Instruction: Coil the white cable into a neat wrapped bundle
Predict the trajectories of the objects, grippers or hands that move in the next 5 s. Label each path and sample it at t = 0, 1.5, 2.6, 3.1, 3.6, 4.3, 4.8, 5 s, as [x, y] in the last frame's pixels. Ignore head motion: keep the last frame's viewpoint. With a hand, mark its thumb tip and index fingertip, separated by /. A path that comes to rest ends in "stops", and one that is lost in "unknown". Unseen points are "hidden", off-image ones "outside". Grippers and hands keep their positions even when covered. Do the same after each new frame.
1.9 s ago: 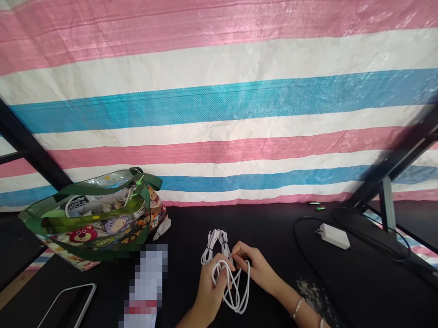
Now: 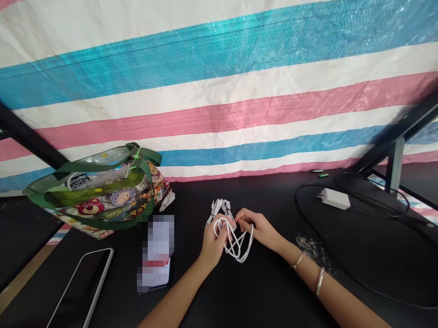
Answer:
white charging cable: [235, 240] [238, 236] [235, 241] [230, 235] [230, 230] [231, 228] [243, 228] [247, 226]
left hand: [232, 221]/[233, 228] [227, 222]/[228, 222] [239, 228]/[235, 223] [229, 219]/[237, 216] [229, 217]/[224, 226] [229, 217]/[226, 227] [233, 221]/[237, 224] [233, 222]/[236, 225]
right hand: [235, 220]/[237, 224] [244, 211]/[243, 213] [239, 225]/[228, 225] [237, 226]/[222, 213] [241, 217]/[231, 213] [240, 218]/[240, 219] [247, 208]/[248, 210] [251, 205]/[250, 207]

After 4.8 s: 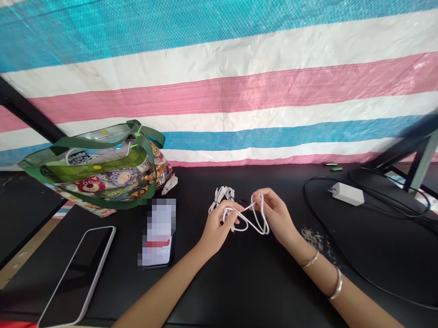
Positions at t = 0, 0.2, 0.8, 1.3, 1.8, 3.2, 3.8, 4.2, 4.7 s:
white charging cable: [248, 216] [253, 214] [262, 210] [269, 215] [248, 216] [279, 215] [287, 218] [271, 215] [262, 206]
left hand: [238, 208]/[241, 212] [238, 210]/[240, 212] [236, 212]/[240, 215] [241, 226]/[253, 230] [210, 239]/[230, 246] [200, 212]/[214, 223] [164, 219]/[163, 228] [214, 221]/[222, 218] [222, 205]/[227, 209]
right hand: [255, 196]/[254, 199] [259, 192]/[257, 195] [266, 190]/[262, 192] [267, 188]/[266, 189] [265, 195]/[261, 191] [323, 195]/[312, 203] [338, 193]/[324, 197] [296, 210]/[282, 212] [292, 195]/[276, 195]

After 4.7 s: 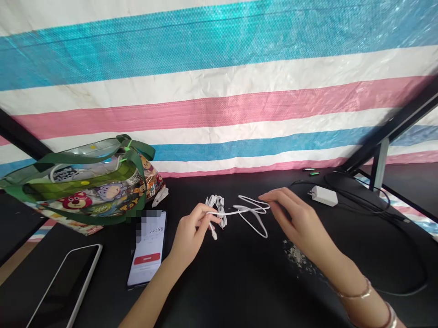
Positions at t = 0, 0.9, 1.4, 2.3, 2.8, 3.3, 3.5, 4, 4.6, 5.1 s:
white charging cable: [246, 212] [234, 219] [235, 222] [239, 224] [245, 219] [244, 220] [243, 218] [231, 216] [233, 217] [232, 219]
left hand: [211, 214]/[215, 217] [218, 206]/[222, 214] [224, 212]/[225, 217] [223, 220]/[230, 214] [224, 228]/[238, 227] [236, 231]/[235, 233] [231, 227]/[232, 229] [215, 212]/[216, 204] [212, 212]/[221, 209] [215, 216]/[223, 223]
right hand: [271, 201]/[258, 202] [237, 201]/[230, 209] [240, 202]/[233, 207] [239, 202]/[237, 209] [250, 198]/[247, 202] [258, 199]/[253, 203] [254, 201]/[248, 205] [240, 207]/[240, 208] [239, 209]/[235, 211] [241, 206]/[234, 210]

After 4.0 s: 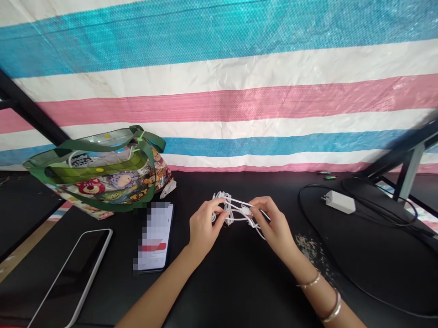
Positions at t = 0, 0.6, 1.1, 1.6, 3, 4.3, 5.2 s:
white charging cable: [240, 213] [241, 215] [241, 217] [238, 223] [231, 208] [234, 244] [234, 247]
left hand: [224, 208]/[225, 200] [220, 207]/[230, 206] [223, 212]/[231, 219] [226, 215]/[236, 217] [205, 199]/[214, 198] [217, 209]/[228, 210] [233, 218]/[240, 220]
right hand: [250, 206]/[249, 206] [249, 207]/[244, 209] [251, 204]/[243, 208] [251, 217]/[238, 210] [246, 213]/[236, 210] [236, 223]/[234, 231] [237, 223]/[235, 228]

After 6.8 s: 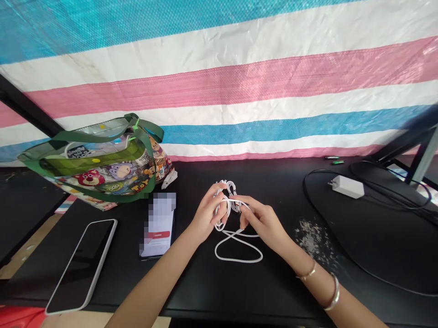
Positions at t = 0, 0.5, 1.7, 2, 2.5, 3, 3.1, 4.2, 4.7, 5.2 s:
white charging cable: [233, 230] [234, 231] [234, 230] [233, 230] [232, 229] [235, 234] [235, 234] [229, 219] [231, 217] [235, 213]
left hand: [227, 190]/[228, 190] [230, 194]/[225, 191] [233, 196]/[228, 195] [231, 196]/[225, 194] [231, 194]/[223, 193] [232, 193]/[227, 194] [232, 193]/[227, 193] [198, 181]/[189, 179] [207, 177]/[202, 177] [208, 183]/[207, 181]
right hand: [238, 205]/[226, 202] [233, 212]/[227, 204] [237, 224]/[230, 208] [231, 221]/[228, 207] [233, 225]/[225, 205] [232, 211]/[225, 211] [233, 210]/[226, 212] [232, 227]/[219, 225] [234, 220]/[224, 221] [244, 201]/[245, 217]

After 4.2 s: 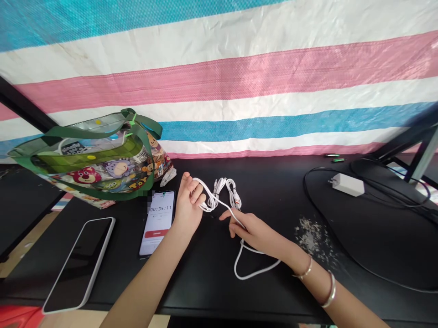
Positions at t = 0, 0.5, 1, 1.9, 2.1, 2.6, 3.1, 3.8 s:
left hand: [198, 179]/[189, 176] [207, 175]/[202, 175] [207, 181]/[207, 179] [216, 179]/[208, 176] [219, 181]/[213, 177] [222, 185]/[218, 176] [225, 192]/[224, 179] [230, 201]/[244, 194]
right hand: [232, 225]/[218, 223] [234, 218]/[223, 219] [245, 199]/[246, 216] [229, 216]/[229, 222] [232, 220]/[226, 221] [231, 222]/[223, 222] [229, 228]/[221, 224] [231, 219]/[239, 231]

